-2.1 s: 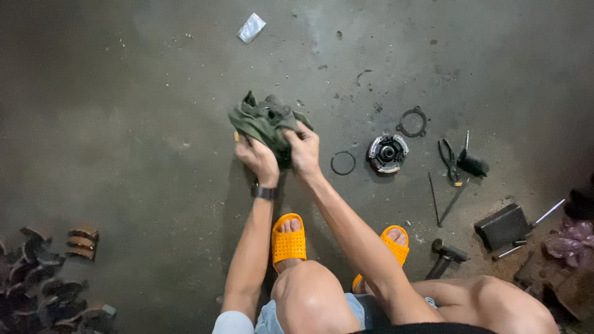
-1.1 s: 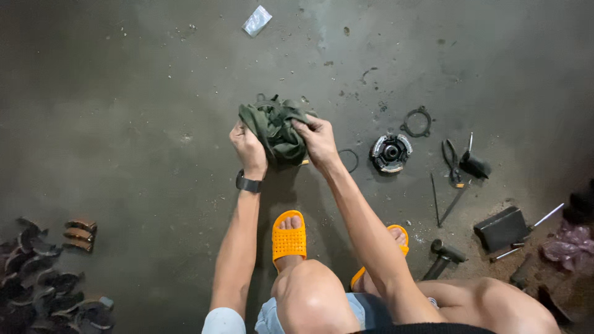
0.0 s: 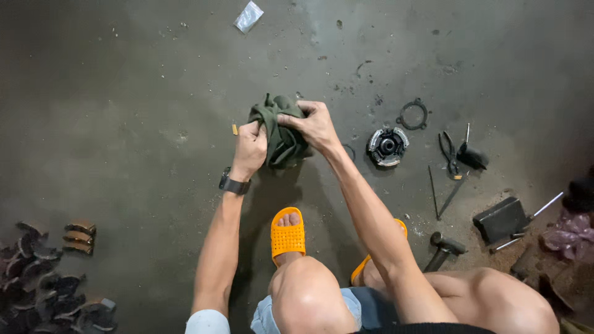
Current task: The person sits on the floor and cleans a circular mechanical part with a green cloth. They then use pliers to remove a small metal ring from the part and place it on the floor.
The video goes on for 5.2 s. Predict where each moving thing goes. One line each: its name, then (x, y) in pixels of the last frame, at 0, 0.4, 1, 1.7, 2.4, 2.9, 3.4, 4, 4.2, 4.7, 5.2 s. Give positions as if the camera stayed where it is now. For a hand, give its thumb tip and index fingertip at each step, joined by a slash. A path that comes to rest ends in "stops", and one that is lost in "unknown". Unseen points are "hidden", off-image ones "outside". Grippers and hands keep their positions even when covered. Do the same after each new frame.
green cloth: (279, 131) (268, 129) (277, 134) (260, 123) (266, 122) (257, 120) (276, 125) (265, 127) stops
flat metal ring plate: hidden (265, 110) (286, 115) (285, 116) hidden hidden (286, 99) (428, 123) (396, 149) stops
left hand: (260, 123)/(269, 138) (237, 121)/(249, 133) (250, 130)/(257, 126) (235, 127)/(230, 119) unknown
right hand: (277, 120)/(290, 124) (278, 123)/(279, 128) (286, 109)/(289, 110) (285, 114)/(286, 109) (294, 105)/(303, 123) (278, 135)/(275, 118) (303, 94)/(305, 98) (451, 122)/(448, 130) (417, 153)/(414, 153) (408, 153)/(407, 157) (405, 156)/(405, 160)

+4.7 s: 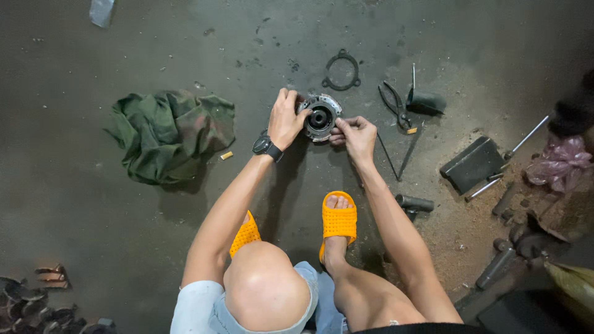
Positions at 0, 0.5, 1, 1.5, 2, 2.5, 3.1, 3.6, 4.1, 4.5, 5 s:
green cloth: (170, 135) (170, 135) (170, 135) (173, 130) (162, 132) (173, 134) (172, 130) (175, 129) (186, 126) (187, 124) (198, 120)
thin black metal ring: (274, 140) (274, 140) (274, 140) (265, 142) (186, 124) (100, 161) (149, 146) hidden hidden hidden (156, 121)
left hand: (310, 111)/(300, 102) (309, 111)/(300, 102) (170, 136)/(136, 133) (138, 157)/(144, 153) (177, 154)/(165, 145) (93, 165)/(93, 158) (140, 135)/(145, 131) (152, 140)/(155, 142) (180, 147)/(178, 142) (183, 148)/(179, 142) (154, 134)/(153, 134)
right hand: (339, 119)/(341, 123) (336, 124)/(340, 126) (303, 107)/(303, 108) (271, 135)/(273, 126) (205, 125)/(213, 115) (222, 127)/(212, 122) (166, 140)/(172, 151) (161, 135)/(160, 131) (199, 129)/(189, 129) (203, 119)/(190, 116) (228, 135)/(225, 115)

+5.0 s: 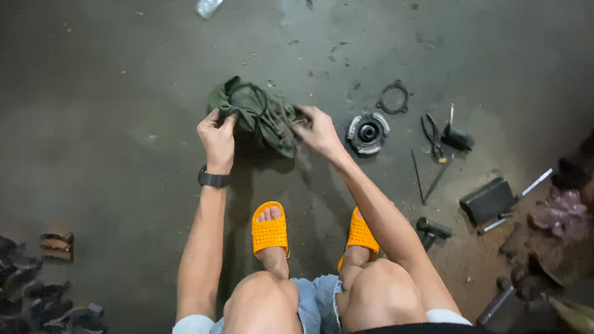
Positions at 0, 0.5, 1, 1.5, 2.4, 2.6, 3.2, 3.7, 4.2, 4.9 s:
thin black metal ring: (247, 99) (379, 122) (367, 134) hidden hidden hidden hidden hidden hidden hidden
metal ring with three lugs: (394, 98) (394, 98) (394, 98) (394, 98) (436, 118) (407, 128) (374, 149) (393, 163) (387, 162) (374, 151)
left hand: (237, 112)/(238, 111) (279, 115)/(274, 87) (359, 135)/(343, 124) (355, 133)/(344, 128) (352, 148)/(353, 146) (360, 129)/(356, 130) (366, 134)/(368, 129) (391, 170)/(390, 169) (391, 181)/(388, 178) (355, 131)/(356, 129)
right hand: (297, 127)/(297, 110) (396, 125)/(393, 125) (380, 133)/(386, 134) (413, 91)/(416, 89) (435, 107)/(440, 105) (419, 137)/(422, 134) (386, 158)/(386, 158) (388, 165)/(389, 160) (386, 165)/(389, 159) (385, 161)/(385, 161)

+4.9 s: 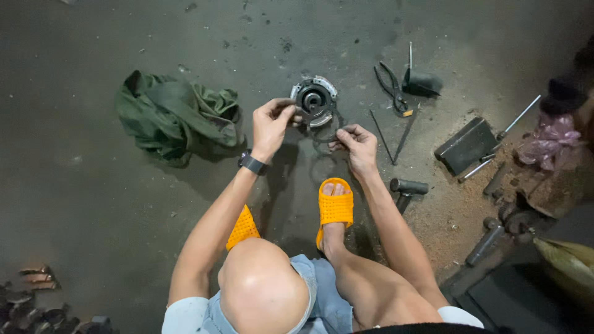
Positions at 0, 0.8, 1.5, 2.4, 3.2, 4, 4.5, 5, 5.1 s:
green cloth: (176, 116) (180, 111) (180, 115) (180, 141) (177, 132) (191, 134) (186, 136) (187, 132) (190, 131)
metal ring with three lugs: (323, 124) (308, 109) (193, 139) hidden hidden (192, 152) (181, 128) (191, 138) (190, 136)
left hand: (294, 107)/(295, 104) (172, 119)/(152, 125) (182, 144)/(176, 133) (143, 151)/(151, 145) (165, 153)/(156, 152) (145, 141)/(151, 137) (151, 140)/(160, 132) (164, 134)/(171, 128) (158, 133)/(168, 129)
right hand: (338, 132)/(340, 132) (320, 113)/(322, 115) (187, 132)/(195, 128) (147, 150)/(174, 138) (178, 120)/(187, 119) (200, 115)/(210, 128) (187, 133)/(192, 127) (172, 112)/(203, 126) (190, 84)/(199, 105)

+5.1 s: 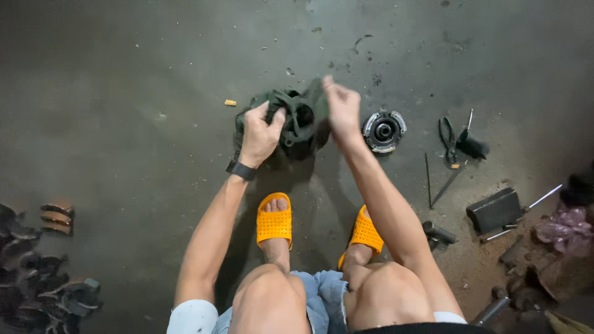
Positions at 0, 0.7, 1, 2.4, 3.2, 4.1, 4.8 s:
green cloth: (291, 119) (278, 122) (293, 118) (281, 122) (279, 94) stops
metal ring with three lugs: (297, 121) (292, 122) hidden (282, 105) (434, 137) (389, 133) (391, 130)
left hand: (279, 108)/(288, 108) (279, 125)/(284, 130) (271, 120)/(275, 127) (254, 113)/(265, 116) (383, 129)/(381, 132) (380, 130)/(371, 116) (371, 124)/(367, 117)
right hand: (325, 79)/(319, 97) (313, 103)/(315, 121) (344, 86)/(331, 113) (305, 98)/(306, 97) (439, 148)/(448, 140) (398, 138)/(404, 142) (392, 152)/(398, 147)

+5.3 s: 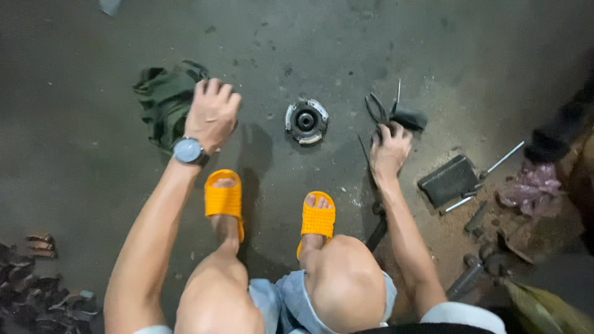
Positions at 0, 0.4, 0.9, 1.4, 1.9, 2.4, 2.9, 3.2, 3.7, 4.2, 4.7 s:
black pliers: (379, 114) (412, 151) (337, 107) (292, 121) (289, 122) (286, 121) (288, 122) (314, 139) (327, 169) (314, 173) (316, 162)
left hand: (233, 107)/(231, 105) (274, 69)/(283, 63) (282, 73)/(278, 63) (269, 100)/(269, 89) (276, 110)/(274, 107) (274, 112)/(273, 108) (276, 114)/(275, 111) (272, 100)/(273, 99) (286, 126)/(278, 120) (317, 137)/(309, 138) (314, 137)/(311, 139)
right hand: (379, 136)/(382, 127) (426, 160)/(428, 157) (321, 114)/(322, 107) (288, 124)/(288, 138) (284, 128)/(291, 142) (283, 129)/(291, 142) (287, 131)/(291, 147) (312, 131)/(304, 148) (319, 172)/(307, 182) (310, 177)/(307, 189) (311, 165)/(311, 174)

